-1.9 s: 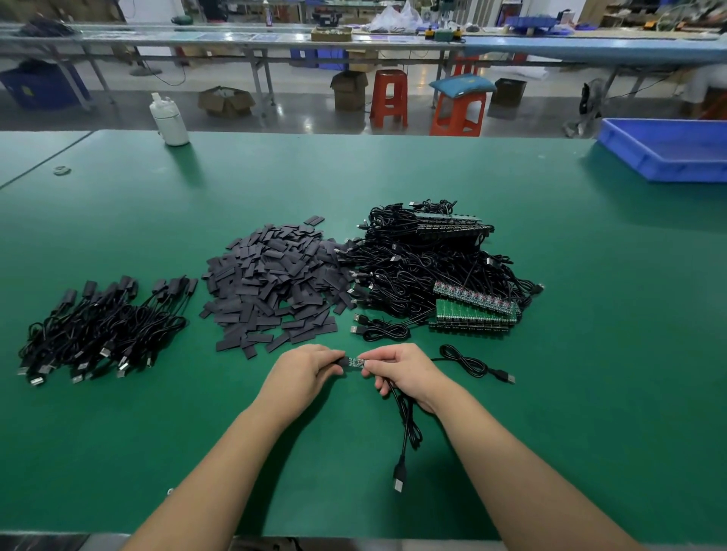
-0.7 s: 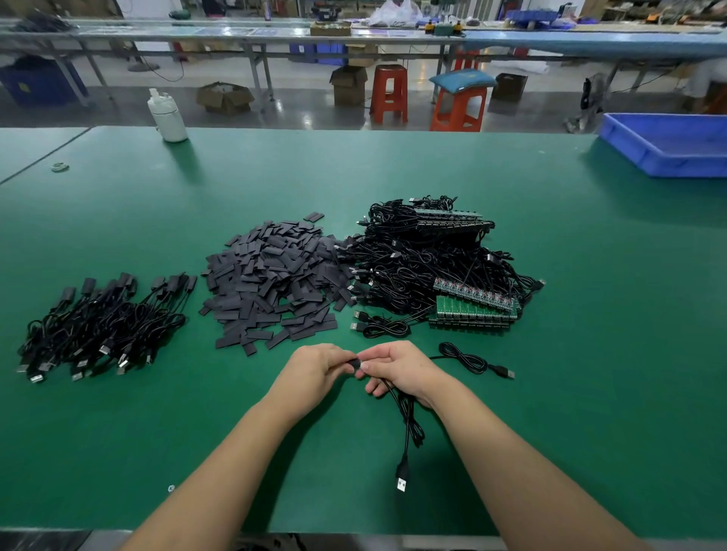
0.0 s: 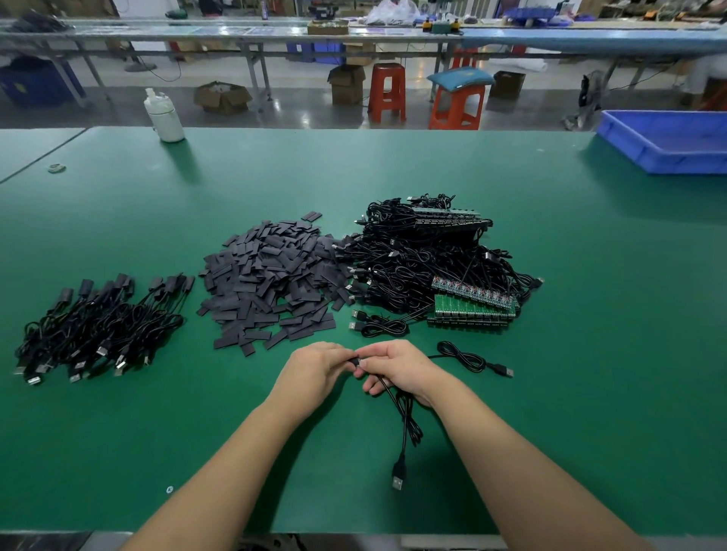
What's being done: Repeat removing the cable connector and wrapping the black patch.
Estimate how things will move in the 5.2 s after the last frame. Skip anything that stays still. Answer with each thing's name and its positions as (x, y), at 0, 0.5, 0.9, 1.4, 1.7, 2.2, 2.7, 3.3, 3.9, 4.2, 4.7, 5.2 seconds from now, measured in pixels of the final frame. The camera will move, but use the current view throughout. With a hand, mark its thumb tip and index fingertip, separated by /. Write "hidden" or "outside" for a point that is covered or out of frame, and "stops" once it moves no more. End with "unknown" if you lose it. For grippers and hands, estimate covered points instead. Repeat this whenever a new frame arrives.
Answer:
black USB cable with small circuit board: (408, 416) (404, 413) (403, 413) (402, 414) (402, 413) (396, 408) (389, 410) (188, 369) (152, 357) (133, 351) stops
flat black sleeve: (353, 361) (354, 360) (355, 359) (356, 361) (356, 362) (352, 340) (356, 333) (205, 290) hidden hidden hidden hidden
left hand: (352, 362)/(357, 356) (351, 359)/(359, 355) (353, 358)/(356, 356) (356, 358)/(355, 360) (355, 360)/(354, 360) (362, 349)/(361, 346) (362, 342)/(374, 351) (195, 302)/(207, 307) (161, 291)/(149, 268) (283, 321)/(279, 322) (278, 330)/(277, 326) (379, 351)/(383, 341)
right hand: (362, 366)/(354, 356) (361, 367)/(356, 359) (360, 365)/(354, 371) (361, 366)/(355, 375) (361, 365)/(355, 374) (365, 351)/(358, 355) (360, 353)/(356, 354) (365, 343)/(359, 361) (358, 359)/(354, 367) (361, 370)/(354, 371) (406, 352)/(405, 352) (399, 351)/(395, 359)

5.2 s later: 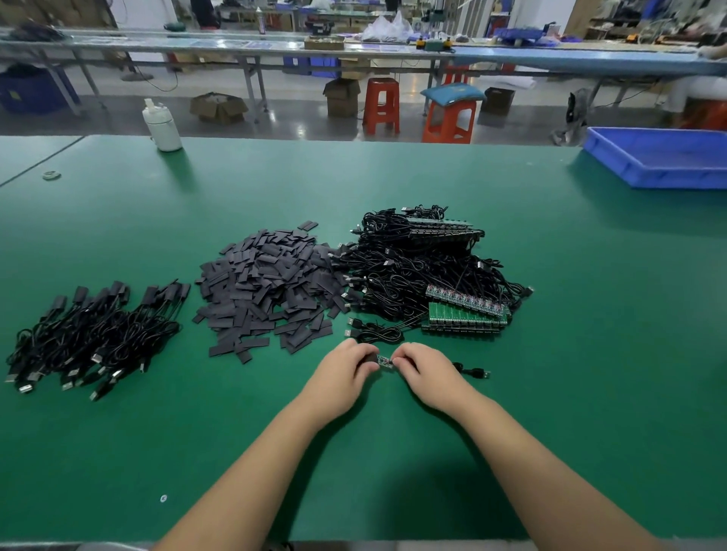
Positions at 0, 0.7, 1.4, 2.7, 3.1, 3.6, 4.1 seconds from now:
flat black sleeve: (371, 359) (376, 365) (370, 368) stops
left hand: (374, 357)/(378, 348) (375, 378)/(373, 363) (374, 374)/(371, 349) (371, 381)/(369, 362) (373, 381)/(371, 367) (375, 377)/(370, 368) (378, 378)/(372, 369)

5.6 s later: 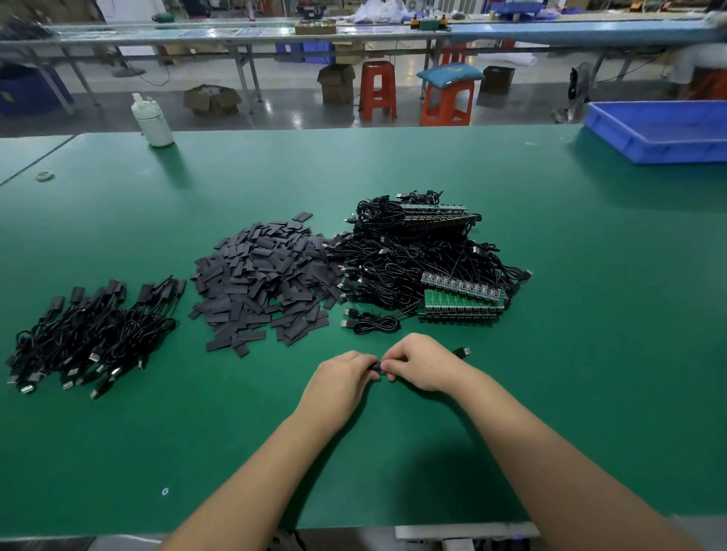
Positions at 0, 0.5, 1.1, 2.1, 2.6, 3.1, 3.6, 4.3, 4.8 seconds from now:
black USB cable with small circuit board: (457, 353) (454, 356) (454, 358) (330, 370) (122, 328) hidden hidden hidden hidden
flat black sleeve: (375, 366) (373, 367) (363, 339) (313, 321) (131, 266) hidden hidden hidden hidden
green circuit board strip with black cables: (462, 286) (462, 286) (462, 286) (462, 286) (462, 286) (462, 286) (455, 283) (457, 132) (468, 206)
left hand: (379, 368)/(379, 358) (364, 369)/(372, 357) (359, 345)/(352, 329) (319, 334)/(323, 341) (119, 284)/(115, 292) (193, 276)/(181, 267) (338, 334)/(326, 311) (336, 333)/(325, 317) (330, 329)/(324, 312)
right hand: (382, 362)/(385, 378) (376, 364)/(381, 376) (372, 351)/(370, 349) (330, 320)/(333, 312) (399, 352)/(405, 339) (398, 348)/(402, 337) (440, 292)/(448, 269) (466, 133)/(456, 128) (450, 198)/(447, 206)

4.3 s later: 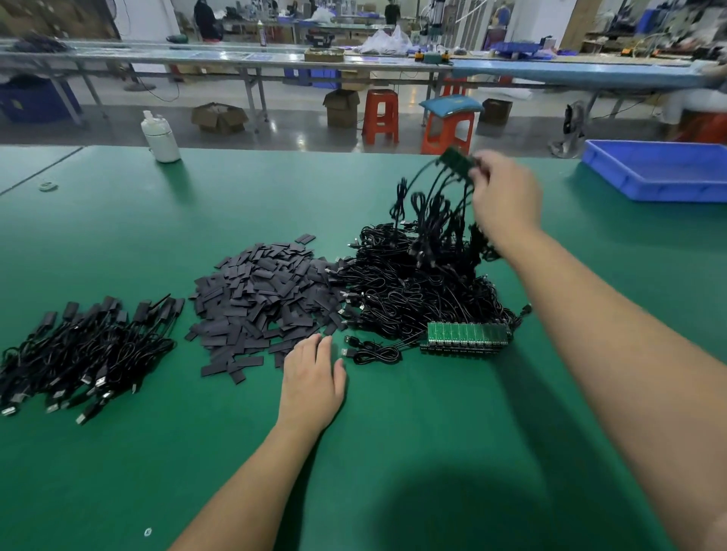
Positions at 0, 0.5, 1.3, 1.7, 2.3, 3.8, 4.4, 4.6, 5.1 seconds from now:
green circuit board strip with black cables: (466, 168) (478, 244) (461, 333) (463, 335) (466, 316) (477, 319) stops
black USB cable with small circuit board: hidden hidden hidden (412, 386) (316, 363) (402, 439) (414, 440) stops
flat black sleeve: hidden hidden hidden hidden hidden (262, 349) (332, 390) (336, 392) (338, 396)
left hand: (337, 363)/(325, 345) (331, 358)/(325, 340) (427, 330)/(427, 346) (410, 328)/(400, 353) (328, 305)/(322, 321) (267, 354)/(267, 346) (323, 390)/(330, 377) (327, 393)/(335, 382) (330, 395)/(338, 384)
right hand: (476, 170)/(465, 165) (461, 235)/(457, 243) (427, 319)/(447, 334) (433, 318)/(452, 331) (440, 306)/(431, 285) (351, 389)/(342, 394) (356, 394)/(349, 404) (357, 395)/(349, 406) (358, 399)/(351, 411)

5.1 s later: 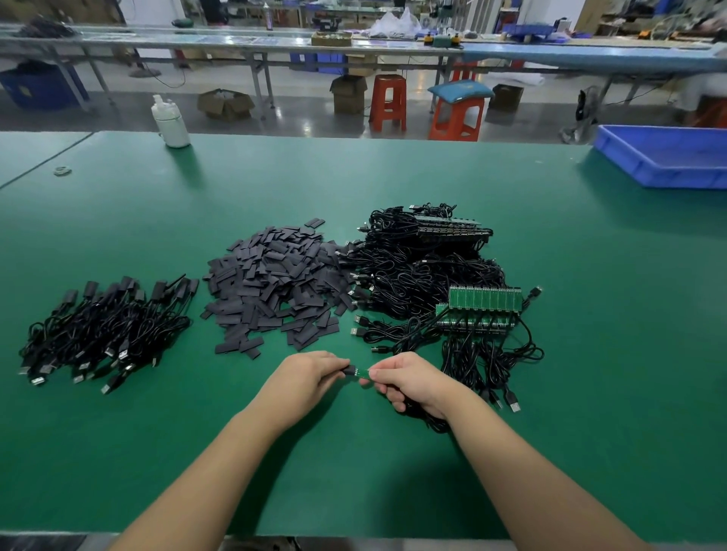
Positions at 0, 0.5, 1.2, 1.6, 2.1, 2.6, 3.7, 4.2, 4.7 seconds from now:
black USB cable with small circuit board: (426, 416) (425, 418) (434, 409) (438, 415) (436, 412) (441, 418) (225, 344) (177, 325) hidden
flat black sleeve: (349, 370) (358, 379) (359, 376) (366, 379) (368, 377) (371, 379) hidden hidden hidden
left hand: (341, 370)/(349, 360) (351, 378)/(361, 367) (358, 381)/(362, 364) (367, 382)/(371, 375) (368, 380)/(372, 373) (369, 378)/(371, 371) (219, 315)/(226, 310) (171, 290)/(164, 302) (198, 309)/(181, 308)
right hand: (368, 374)/(361, 386) (368, 379)/(362, 386) (376, 373)/(374, 385) (373, 378)/(371, 392) (380, 373)/(377, 389) (378, 374)/(375, 388) (355, 370)/(361, 383) (355, 386)/(359, 390) (357, 379)/(359, 380)

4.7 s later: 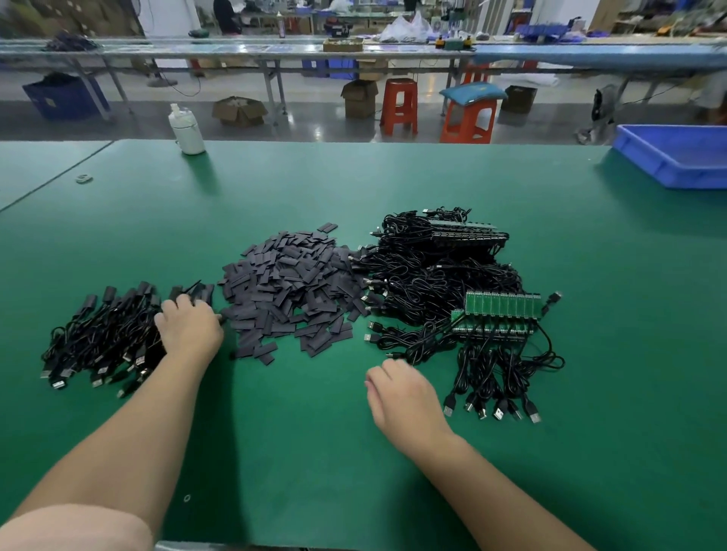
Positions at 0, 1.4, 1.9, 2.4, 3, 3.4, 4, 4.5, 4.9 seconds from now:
black USB cable with small circuit board: hidden (455, 363) (433, 362) (406, 421) (410, 411) (418, 410) (433, 410) stops
flat black sleeve: hidden hidden hidden (268, 345) (305, 349) (361, 362) (351, 360) (360, 361) (363, 361)
left hand: (213, 314)/(196, 313) (454, 298)/(449, 309) (407, 290)/(398, 300) (274, 350)/(266, 338) (309, 348)/(313, 351) (363, 366)/(365, 346) (355, 364)/(359, 351) (358, 366)/(365, 354) (359, 366)/(366, 355)
right hand: (371, 387)/(373, 388) (472, 288)/(468, 293) (408, 299)/(399, 323) (358, 374)/(354, 391) (370, 365)/(366, 382) (374, 362)/(375, 366) (388, 358)/(378, 373) stops

